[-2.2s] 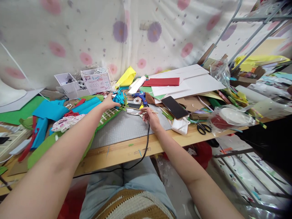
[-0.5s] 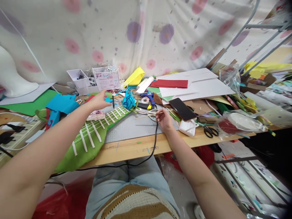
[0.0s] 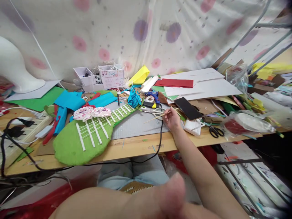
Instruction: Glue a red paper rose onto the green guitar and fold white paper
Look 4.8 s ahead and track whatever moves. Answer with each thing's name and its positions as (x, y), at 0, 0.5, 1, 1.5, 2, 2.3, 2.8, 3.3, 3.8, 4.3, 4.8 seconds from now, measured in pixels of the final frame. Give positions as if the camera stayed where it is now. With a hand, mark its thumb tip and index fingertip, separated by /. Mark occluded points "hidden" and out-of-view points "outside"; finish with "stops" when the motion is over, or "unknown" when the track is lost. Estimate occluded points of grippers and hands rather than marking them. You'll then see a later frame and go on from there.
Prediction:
green paper guitar: (96, 130) (96, 130) (96, 130) (96, 130) (96, 126) (111, 114) (129, 107) (126, 98) (137, 100) (137, 114) (133, 112)
thin wooden stick: (159, 117) (162, 117) (155, 117) (133, 130) (133, 130) (140, 122) (150, 108) (154, 118) (168, 109) (169, 116) (162, 111)
left hand: (132, 174)/outside (128, 193)/(168, 209) (71, 126)/(64, 124) (76, 124)/(72, 124) (74, 126)/(74, 119) (85, 116)/(84, 113) (107, 120)/(107, 116) (110, 117)/(108, 112) (108, 120)/(106, 115) (107, 117)/(106, 113) (102, 113)/(100, 110)
right hand: (171, 105)/(167, 114) (170, 106)/(167, 115) (167, 107)/(164, 114) (129, 116)/(129, 121) (126, 117)/(120, 119) (137, 105)/(131, 104) (145, 93)/(140, 94) (143, 106)/(144, 108) (156, 102)/(154, 101) (153, 109)/(152, 108) (145, 105)/(144, 102)

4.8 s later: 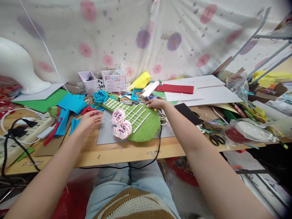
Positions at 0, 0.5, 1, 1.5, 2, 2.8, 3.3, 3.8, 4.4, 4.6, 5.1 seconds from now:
green paper guitar: (132, 116) (132, 115) (132, 115) (130, 115) (120, 114) stops
red paper rose: (88, 111) (88, 111) (84, 110) (86, 107) (101, 99) (124, 105) (119, 104) (116, 101) (115, 105) (104, 98) (97, 105)
thin wooden stick: (162, 116) (164, 117) (171, 121) (161, 125) (152, 124) (143, 131) stops
blue hot glue gun: (152, 100) (152, 100) (152, 100) (152, 100) (152, 100) (152, 100) (152, 100) (152, 100) (155, 99) (157, 97) (168, 99)
left hand: (103, 116)/(100, 112) (95, 121)/(82, 106) (92, 115)/(77, 102) (95, 111)/(76, 99) (107, 107)/(93, 88) (126, 113)/(119, 92) (123, 110)/(113, 94) (120, 105)/(107, 93) (120, 111)/(111, 95) (109, 101)/(99, 92) (97, 101)/(97, 101)
right hand: (145, 109)/(144, 106) (148, 104)/(148, 104) (156, 110)/(158, 112) (150, 116)/(155, 115) (141, 116)/(144, 116) (158, 111)/(157, 109) (166, 108)/(165, 106) (168, 110)/(168, 109) (157, 103)/(156, 103) (160, 103)/(160, 99) (168, 110)/(168, 105)

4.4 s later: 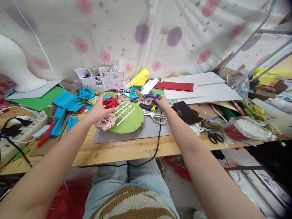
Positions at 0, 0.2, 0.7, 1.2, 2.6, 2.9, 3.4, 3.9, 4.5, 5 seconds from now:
red paper rose: (111, 103) (99, 95) (92, 103) (118, 122) (105, 108) (107, 109) (108, 109) (107, 109) (115, 114) (125, 124)
blue hot glue gun: (154, 97) (155, 95) (166, 97) (147, 107) (135, 116) (138, 114) (137, 116) (136, 115) (137, 114) (156, 105)
left hand: (117, 109)/(108, 93) (106, 99)/(95, 89) (94, 99)/(93, 99) (120, 132)/(123, 108) (111, 113)/(101, 98) (112, 114)/(103, 100) (113, 114)/(104, 100) (113, 114)/(104, 100) (120, 122)/(112, 103) (128, 133)/(125, 111)
right hand: (156, 101)/(155, 101) (159, 101)/(159, 97) (167, 108)/(167, 103) (148, 115)/(147, 110) (136, 119)/(139, 118) (139, 117)/(141, 116) (139, 118)/(141, 117) (138, 119)/(140, 118) (139, 119)/(140, 115) (156, 109)/(156, 109)

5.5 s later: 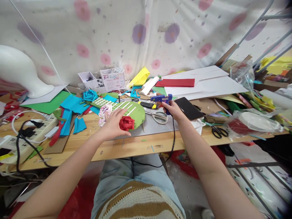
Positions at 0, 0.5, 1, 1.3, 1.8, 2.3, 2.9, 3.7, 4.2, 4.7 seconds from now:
green paper guitar: (121, 111) (121, 111) (121, 111) (121, 111) (121, 111) (119, 111) (119, 98) (119, 98) (121, 97) (122, 96)
blue hot glue gun: (163, 100) (163, 98) (162, 99) (162, 100) (157, 100) stops
left hand: (129, 131)/(127, 110) (137, 124)/(136, 117) (127, 116)/(126, 106) (91, 103)/(93, 102) (92, 108)/(94, 109) (95, 115)/(99, 116) (92, 105)/(103, 107) (130, 126)/(133, 121) (130, 125)/(133, 119) (121, 117)/(112, 105)

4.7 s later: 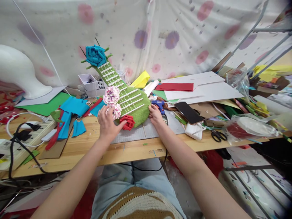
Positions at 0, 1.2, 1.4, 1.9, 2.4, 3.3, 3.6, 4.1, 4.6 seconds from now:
green paper guitar: (125, 99) (133, 91) (132, 88) (138, 80) (140, 79) (132, 79) (129, 80) stops
red paper rose: (128, 122) (131, 116) (129, 111) (131, 101) (129, 97) (119, 94) (117, 96) stops
left hand: (123, 120)/(114, 108) (108, 112)/(104, 107) (108, 109)/(105, 105) (111, 109)/(110, 108) (107, 111)/(108, 111) (107, 111)/(107, 111) (108, 111)/(107, 111) (109, 111)/(108, 110) (108, 107)/(107, 106)
right hand: (147, 104)/(149, 105) (154, 101)/(156, 103) (153, 98)/(155, 100) (156, 94)/(157, 95) (154, 95)/(154, 93) (142, 98)/(144, 96) (137, 100)/(140, 95) (147, 102)/(147, 98) (146, 91)/(145, 90)

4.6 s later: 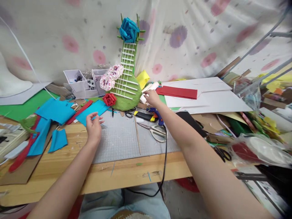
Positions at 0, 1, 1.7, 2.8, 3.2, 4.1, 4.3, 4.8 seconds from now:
white paper roll: (151, 90) (152, 86) (107, 132) (117, 136) (118, 136) (115, 139) (115, 140) (122, 135)
left hand: (97, 115)/(96, 114) (100, 117)/(96, 115) (109, 124)/(101, 121) (113, 132)/(113, 127) (109, 139)/(109, 129) unknown
right hand: (144, 95)/(143, 94) (158, 88)/(157, 91) (124, 136)/(120, 135) (119, 137)/(122, 120) (125, 128)/(122, 122) (126, 127)/(129, 121) (118, 133)/(126, 119) (131, 127)/(134, 120)

